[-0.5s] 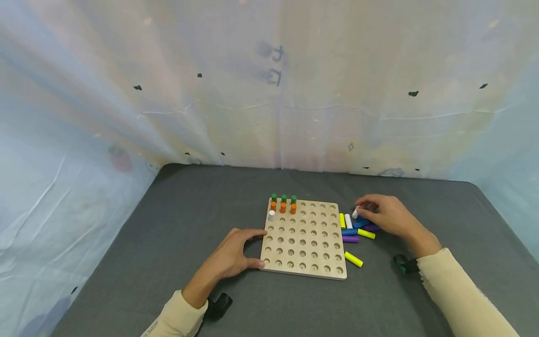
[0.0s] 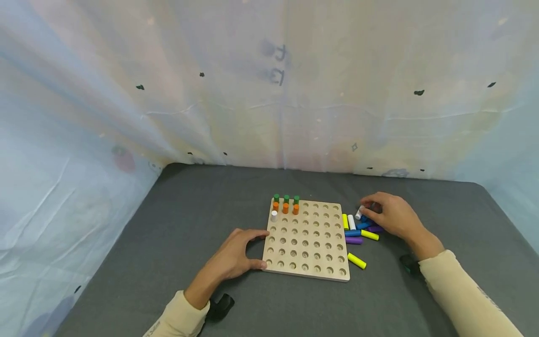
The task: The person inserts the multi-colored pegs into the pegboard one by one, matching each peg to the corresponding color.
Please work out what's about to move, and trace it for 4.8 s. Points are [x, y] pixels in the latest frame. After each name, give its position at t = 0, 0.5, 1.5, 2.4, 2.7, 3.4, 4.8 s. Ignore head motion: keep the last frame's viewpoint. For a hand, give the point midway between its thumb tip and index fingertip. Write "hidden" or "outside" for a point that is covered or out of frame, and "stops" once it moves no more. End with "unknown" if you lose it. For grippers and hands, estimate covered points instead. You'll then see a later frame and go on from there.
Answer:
right hand: [358, 209] [361, 208] [356, 213] [354, 211] [355, 211] [355, 211] [347, 208]

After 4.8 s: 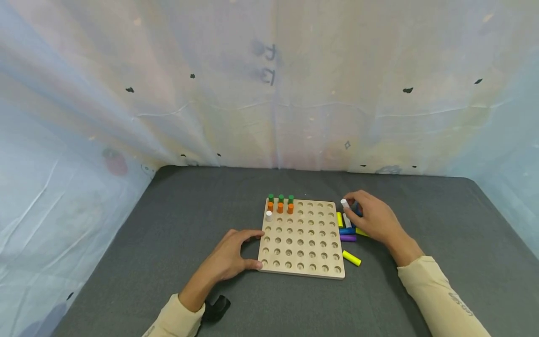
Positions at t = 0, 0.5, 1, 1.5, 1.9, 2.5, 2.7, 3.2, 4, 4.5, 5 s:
white peg: [345, 204] [332, 212] [327, 209] [303, 206] [286, 208] [282, 215] stops
right hand: [342, 206] [330, 216] [322, 212] [299, 209] [283, 210] [277, 218] [276, 217] [276, 218] [281, 217] [318, 210] [347, 210]

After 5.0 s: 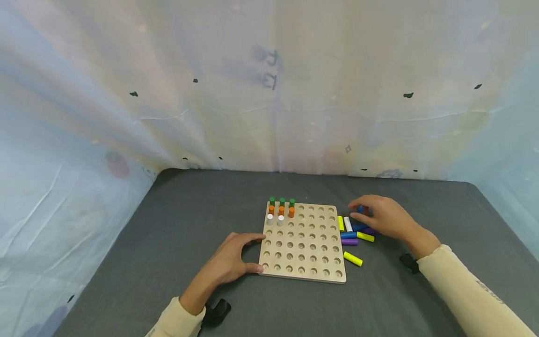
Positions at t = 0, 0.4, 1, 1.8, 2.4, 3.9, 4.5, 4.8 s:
white peg: [347, 224] [347, 224] [346, 225] [347, 221] [350, 218] [349, 210] stops
right hand: [348, 213] [346, 222] [345, 226] [345, 221] [344, 220] [343, 212] stops

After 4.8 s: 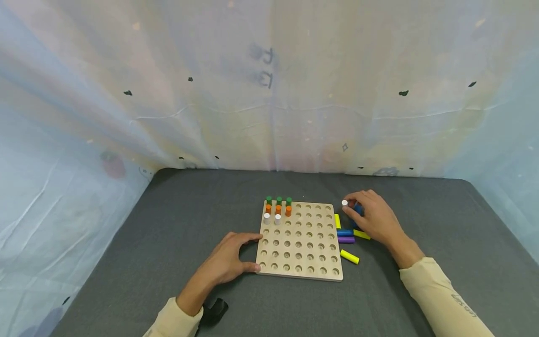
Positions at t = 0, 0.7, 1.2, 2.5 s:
white peg: [344, 204] [322, 212] [295, 214] [287, 219]
right hand: [341, 206] [318, 215] [291, 217] [291, 221]

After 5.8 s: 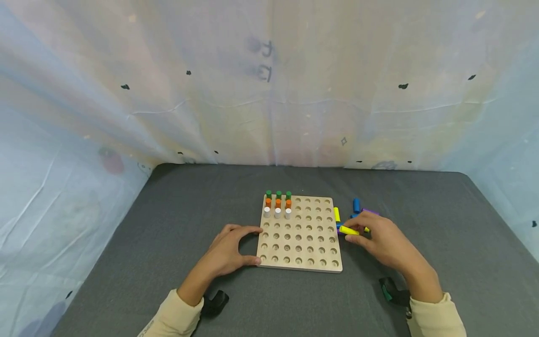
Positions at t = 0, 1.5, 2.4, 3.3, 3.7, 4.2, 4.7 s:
yellow peg: [349, 231] [346, 228] [297, 228] [266, 221] stops
right hand: [343, 235] [341, 233] [291, 233] [260, 224] [262, 222] [261, 223] [271, 223]

